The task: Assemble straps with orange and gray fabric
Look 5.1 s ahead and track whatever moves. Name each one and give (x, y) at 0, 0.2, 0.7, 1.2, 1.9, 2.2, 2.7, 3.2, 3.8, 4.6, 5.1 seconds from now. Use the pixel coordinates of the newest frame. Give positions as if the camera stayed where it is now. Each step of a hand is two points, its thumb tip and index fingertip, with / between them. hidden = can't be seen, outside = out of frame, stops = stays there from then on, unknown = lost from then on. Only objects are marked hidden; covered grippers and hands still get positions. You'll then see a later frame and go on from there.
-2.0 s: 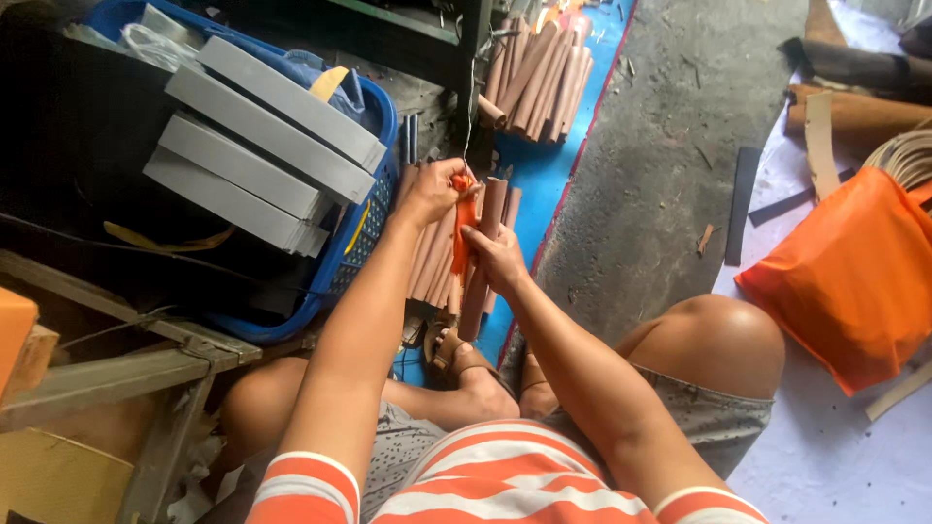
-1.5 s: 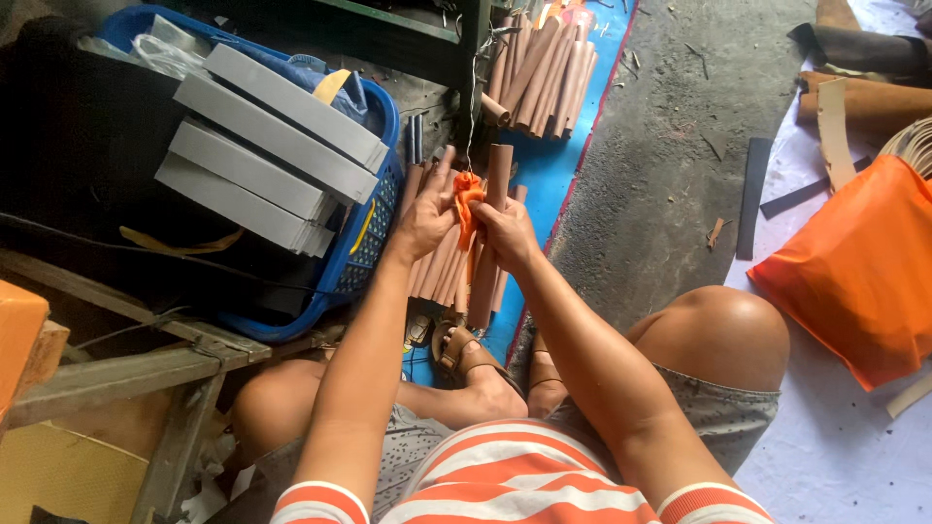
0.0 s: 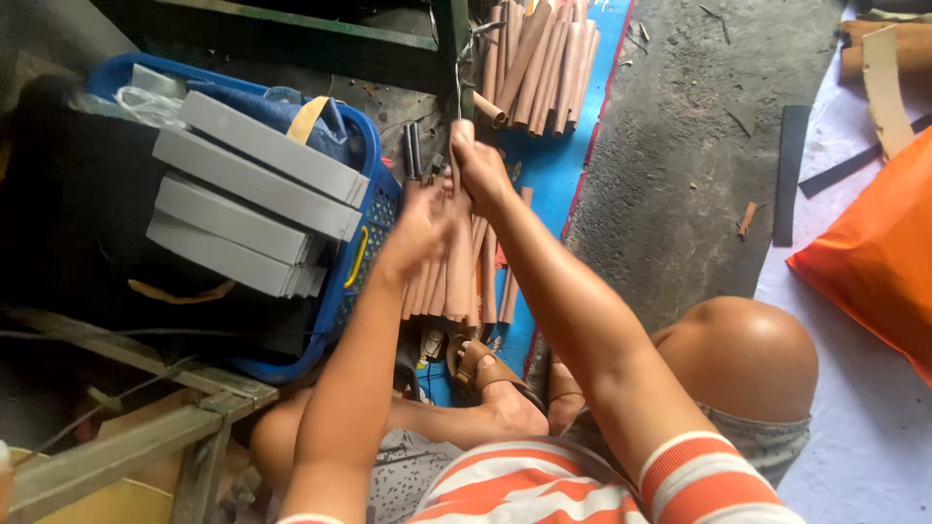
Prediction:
tan leather strap sleeve: (460, 201) (452, 136) (457, 96) (463, 117) (460, 131) (458, 120) (454, 130) (454, 119) (455, 108) (458, 107) (457, 100)
orange fabric piece on a wire: hidden hidden (463, 159) (458, 238) (453, 250) (449, 253) hidden hidden (446, 218) (459, 233) (465, 227)
gray fabric strip: (275, 147) (275, 147) (275, 147) (275, 147) (275, 147) (275, 147) (261, 135) (336, 124) (500, 190) (488, 206) (493, 205)
left hand: (475, 207)/(462, 192) (468, 169)/(469, 168) (466, 65)/(465, 86) (474, 111)/(468, 123) (465, 154)/(474, 176) (460, 182)/(461, 191) (393, 165)/(395, 176) (432, 199)/(433, 211) (465, 181)/(460, 178) (459, 184)/(452, 188) (459, 127)/(460, 141)
right hand: (456, 132)/(451, 150) (464, 79)/(462, 96) (446, 166)/(451, 171) (452, 302)/(452, 306) (443, 304)/(446, 307) (438, 298)/(437, 298) (303, 169)/(311, 141) (359, 170)/(355, 123) (487, 214)/(488, 195) (469, 226)/(471, 215) (474, 232)/(475, 220)

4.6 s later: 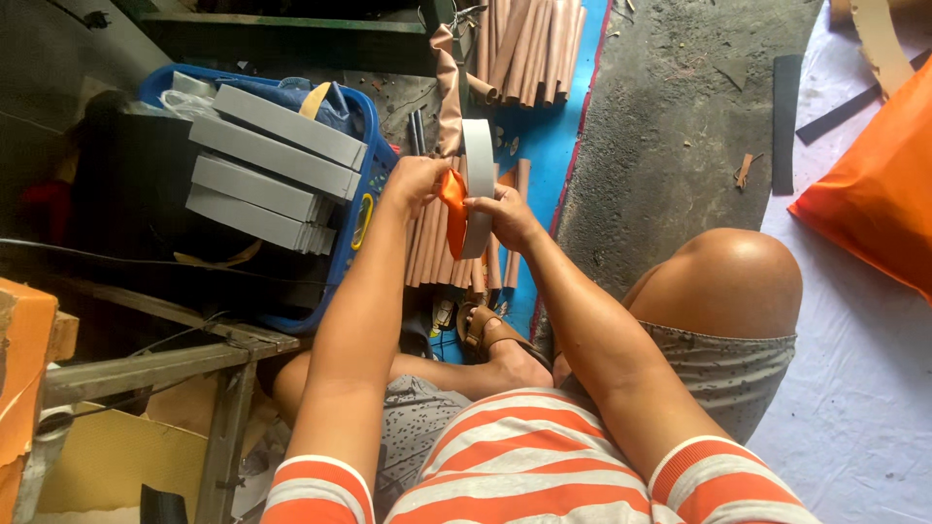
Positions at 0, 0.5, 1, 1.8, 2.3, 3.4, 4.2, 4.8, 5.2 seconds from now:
orange fabric piece on a wire: (454, 210) (458, 203) (461, 209) (461, 197) (455, 179) (457, 193) (451, 197) (450, 204) (454, 210)
gray fabric strip: (479, 182) (483, 180) (484, 189) (487, 179) (483, 190) (476, 219) (468, 212) (467, 182) (473, 233)
left hand: (452, 165)/(447, 169) (452, 114)/(455, 128) (459, 153)/(467, 136) (447, 160)/(452, 123) (452, 139)/(463, 127) (465, 173)/(454, 126) (462, 167)/(459, 167) stops
right hand: (464, 203)/(465, 193) (468, 208)/(468, 197) (473, 213)/(472, 202) (492, 186)/(489, 153) (459, 177)/(460, 169) (460, 192)/(465, 188) (461, 193)/(474, 191) (463, 182)/(471, 181) (454, 183)/(465, 185)

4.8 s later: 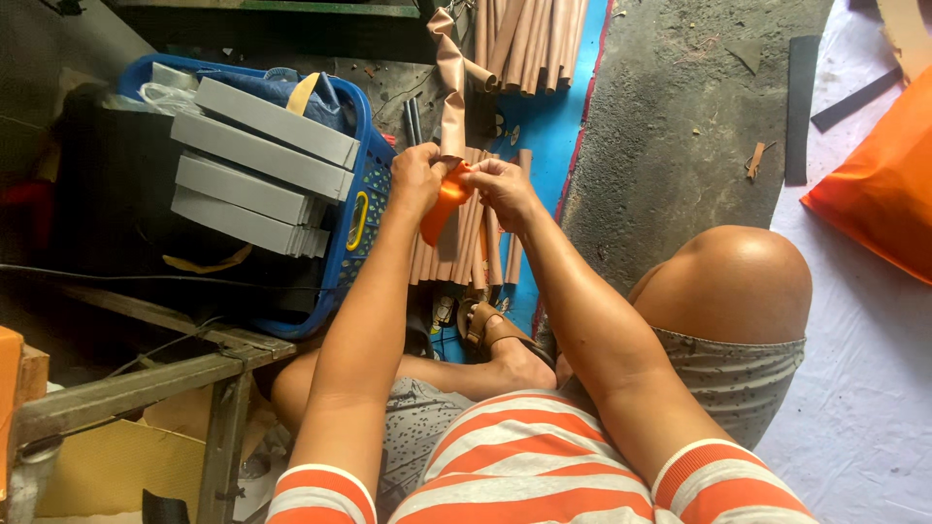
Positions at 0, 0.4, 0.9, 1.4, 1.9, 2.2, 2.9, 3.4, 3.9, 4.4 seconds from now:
gray fabric strip: (463, 178) (470, 232) (438, 217) (473, 214) (485, 232) (465, 221) (429, 236) hidden hidden hidden
left hand: (457, 161)/(450, 163) (461, 162)/(450, 167) (461, 154)/(458, 158) (454, 164)/(454, 176) (448, 159)/(449, 165) (450, 163)/(448, 161) (456, 164)/(447, 160) (448, 172)/(439, 163) (443, 175)/(439, 169) (431, 178)/(421, 175)
right hand: (459, 177)/(467, 176) (450, 179)/(461, 180) (462, 173)/(460, 173) (463, 159)/(462, 172) (458, 188)/(468, 194) (458, 199)/(472, 195) (441, 240)/(449, 240) (482, 205)/(485, 194) (449, 194)/(449, 196) (453, 193)/(452, 192)

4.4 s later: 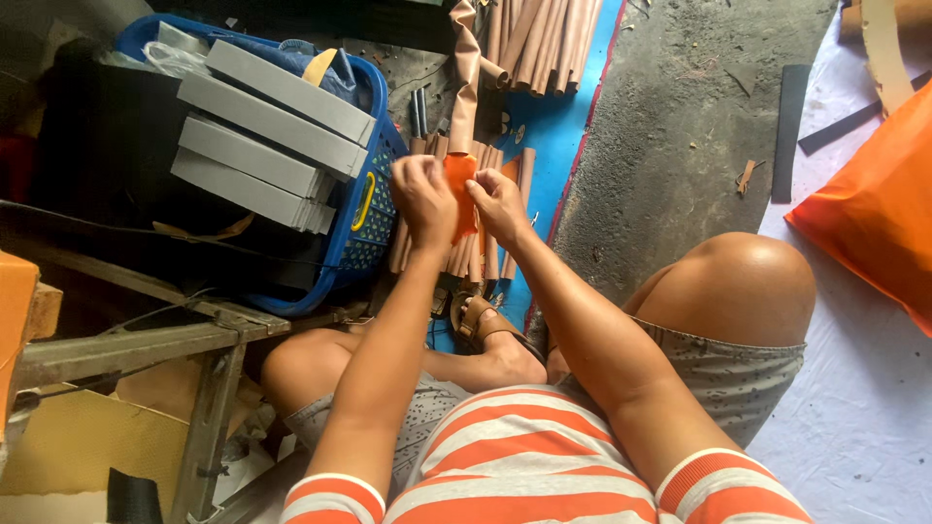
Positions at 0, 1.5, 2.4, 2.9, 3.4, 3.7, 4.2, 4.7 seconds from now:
tan leather strap sleeve: (466, 79) (448, 142) (434, 206) (432, 215) (423, 242) (421, 251) stops
orange fabric piece on a wire: (460, 195) (422, 253) hidden hidden hidden hidden hidden hidden
gray fabric strip: hidden (433, 297) (447, 301) (424, 320) (412, 338) (411, 345) hidden hidden
left hand: (443, 165)/(433, 161) (449, 245)/(451, 258) (433, 304)/(434, 297) (426, 321)/(444, 328) (420, 342)/(430, 350) (409, 345)/(419, 354) (405, 348)/(412, 333) (410, 349)/(412, 346)
right hand: (464, 182)/(462, 181) (442, 239)/(450, 230) (437, 293)/(446, 290) (433, 303)/(437, 301) (422, 338)/(428, 336) (416, 346)/(426, 343) stops

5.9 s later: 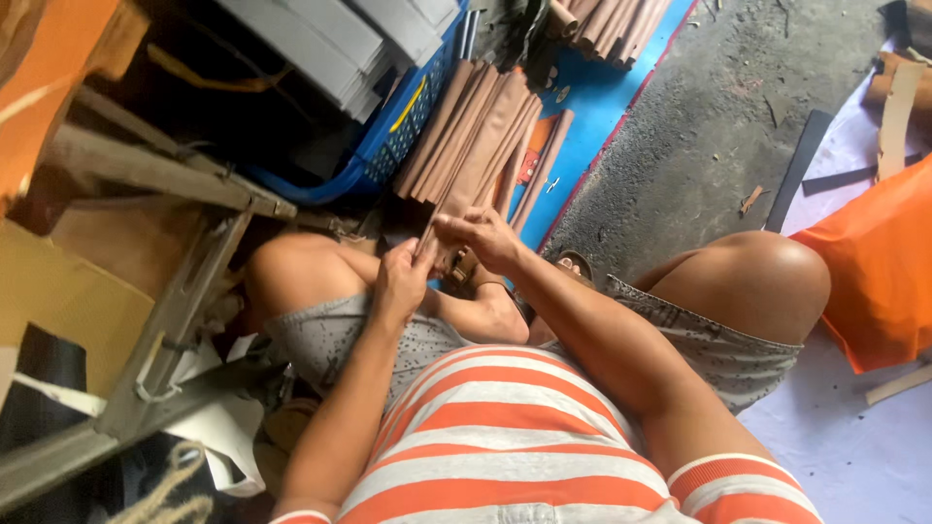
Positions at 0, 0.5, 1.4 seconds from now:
tan leather strap sleeve: (478, 167) (461, 175) (348, 315)
left hand: (439, 238)/(436, 258) (427, 252)/(429, 267) (305, 381)/(316, 382)
right hand: (427, 220)/(441, 234) (487, 85)/(488, 107) (372, 287)/(357, 283)

